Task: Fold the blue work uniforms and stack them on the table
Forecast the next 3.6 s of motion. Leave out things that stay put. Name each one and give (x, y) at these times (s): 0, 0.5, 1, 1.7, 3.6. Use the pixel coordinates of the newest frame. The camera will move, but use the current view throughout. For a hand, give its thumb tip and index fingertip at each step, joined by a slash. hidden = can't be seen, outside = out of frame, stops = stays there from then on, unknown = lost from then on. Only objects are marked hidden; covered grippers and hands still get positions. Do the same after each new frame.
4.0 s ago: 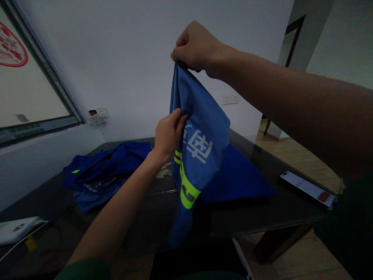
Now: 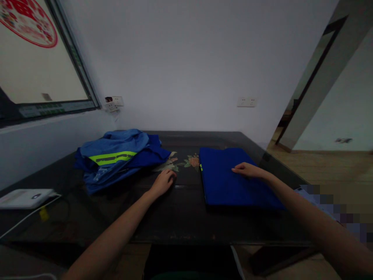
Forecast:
dark blue work shirt with reflective stripe: (236, 179) (231, 163) (223, 134) (221, 163) (131, 79)
left hand: (172, 179)/(176, 179) (174, 179)/(179, 179) (208, 133)/(205, 117) unknown

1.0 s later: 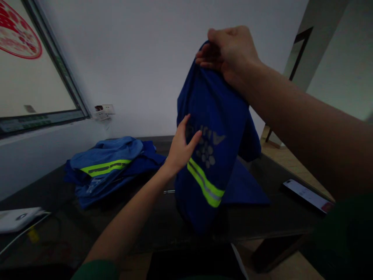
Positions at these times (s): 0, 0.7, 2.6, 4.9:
dark blue work shirt with reflective stripe: (213, 136) (214, 163) (123, 87) (114, 148)
dark blue work shirt with reflective stripe: (245, 187) (245, 187) (245, 187) (230, 175)
right hand: (208, 37)/(204, 50) (202, 72)/(202, 87) (224, 174)/(225, 183) (227, 168)/(236, 171)

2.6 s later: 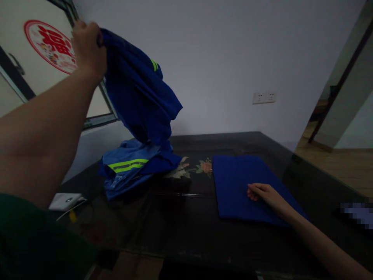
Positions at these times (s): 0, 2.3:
dark blue work shirt with reflective stripe: (140, 89) (134, 147)
left hand: (121, 148)/(119, 147) (138, 176)/(140, 166)
right hand: (246, 183)/(247, 192) (249, 175)/(262, 180)

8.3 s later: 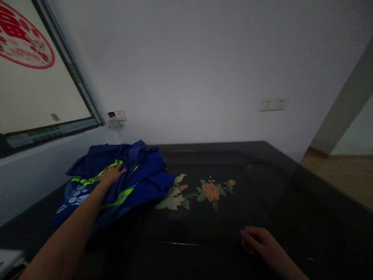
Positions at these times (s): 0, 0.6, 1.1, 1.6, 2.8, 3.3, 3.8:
light blue work shirt with reflective stripe: (115, 202) (85, 224) (86, 220) (85, 218) stops
dark blue work shirt with reflective stripe: (79, 193) (73, 205) (74, 201) (67, 199) (94, 185) stops
dark blue work shirt with reflective stripe: (121, 167) (115, 173) (108, 168) (104, 168) (97, 170) stops
royal blue work shirt: (157, 185) (158, 185) (151, 176) (146, 173) (147, 179) stops
left hand: (126, 166)/(124, 163) (147, 197)/(146, 180) (138, 187)/(141, 177) (133, 184)/(136, 175) (211, 239)/(205, 256) stops
right hand: (236, 230)/(244, 248) (237, 231)/(243, 247) (239, 235)/(245, 253) (238, 235)/(244, 254) (205, 242)/(214, 279) (205, 244)/(213, 275) (205, 244)/(211, 276)

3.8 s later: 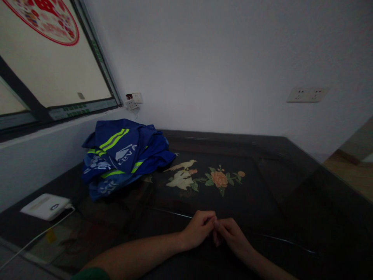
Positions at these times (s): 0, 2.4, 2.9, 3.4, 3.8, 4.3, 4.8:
dark blue work shirt with reflective stripe: (124, 145) (234, 225) (221, 220) (194, 216) (191, 212) (191, 220) (191, 214)
left hand: (219, 216)/(213, 228) (174, 190)/(171, 192) (174, 207)/(173, 204) (167, 157)/(167, 156) (208, 153)/(210, 151) (176, 191)/(179, 180) (161, 213)/(167, 207)
right hand: (213, 219)/(215, 243) (274, 178)/(269, 174) (256, 174)/(249, 169) unknown

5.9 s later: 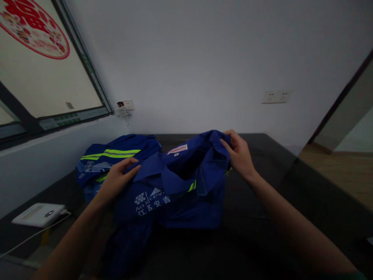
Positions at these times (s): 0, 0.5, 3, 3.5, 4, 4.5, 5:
dark blue work shirt with reflective stripe: (175, 191) (195, 198) hidden (300, 76) (232, 162) stops
right hand: (218, 139)/(217, 141) (216, 146)/(220, 151) unknown

